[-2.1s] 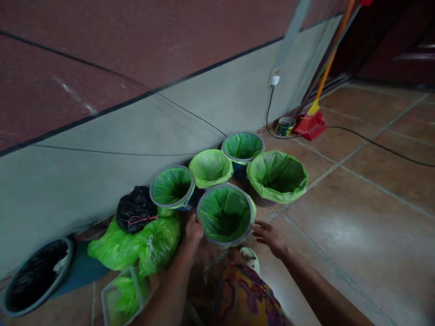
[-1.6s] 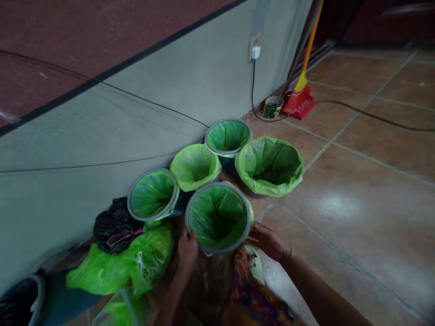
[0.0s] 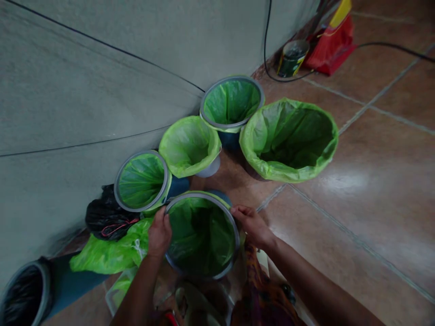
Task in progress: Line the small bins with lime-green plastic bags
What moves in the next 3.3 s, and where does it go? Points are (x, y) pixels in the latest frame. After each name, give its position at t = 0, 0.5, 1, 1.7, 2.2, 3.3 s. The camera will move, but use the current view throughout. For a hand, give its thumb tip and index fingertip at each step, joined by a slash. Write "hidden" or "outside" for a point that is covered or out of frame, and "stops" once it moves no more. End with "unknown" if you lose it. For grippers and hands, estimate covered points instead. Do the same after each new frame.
blue bin with green liner and grey rim: (203, 234) (208, 221) (209, 216) (209, 231) (206, 250) (209, 262)
left hand: (169, 215)/(170, 207) (181, 208)/(170, 198) (181, 223)/(177, 221) (178, 221)/(176, 215) (175, 227)/(173, 223) (181, 232)/(178, 225)
right hand: (229, 210)/(231, 220) (243, 223)/(242, 230) (242, 197)/(241, 205) (234, 200)/(235, 209) (219, 207)/(222, 218) (210, 214)/(216, 226)

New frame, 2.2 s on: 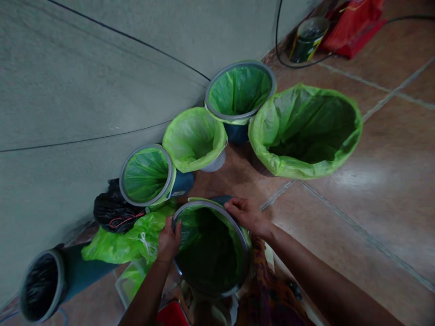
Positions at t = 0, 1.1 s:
blue bin with green liner and grey rim: (211, 246) (214, 258)
right hand: (225, 203)/(227, 214) (215, 210)/(221, 222)

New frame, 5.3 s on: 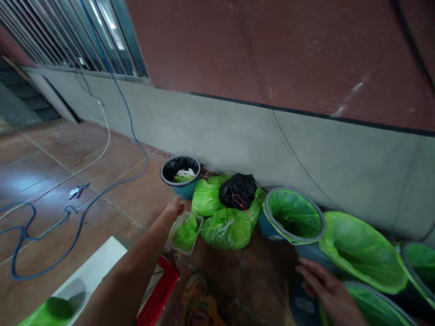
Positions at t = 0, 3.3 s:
blue bin with black liner: (181, 176) (248, 257)
left hand: (181, 196)/(185, 202) (219, 250)/(212, 245)

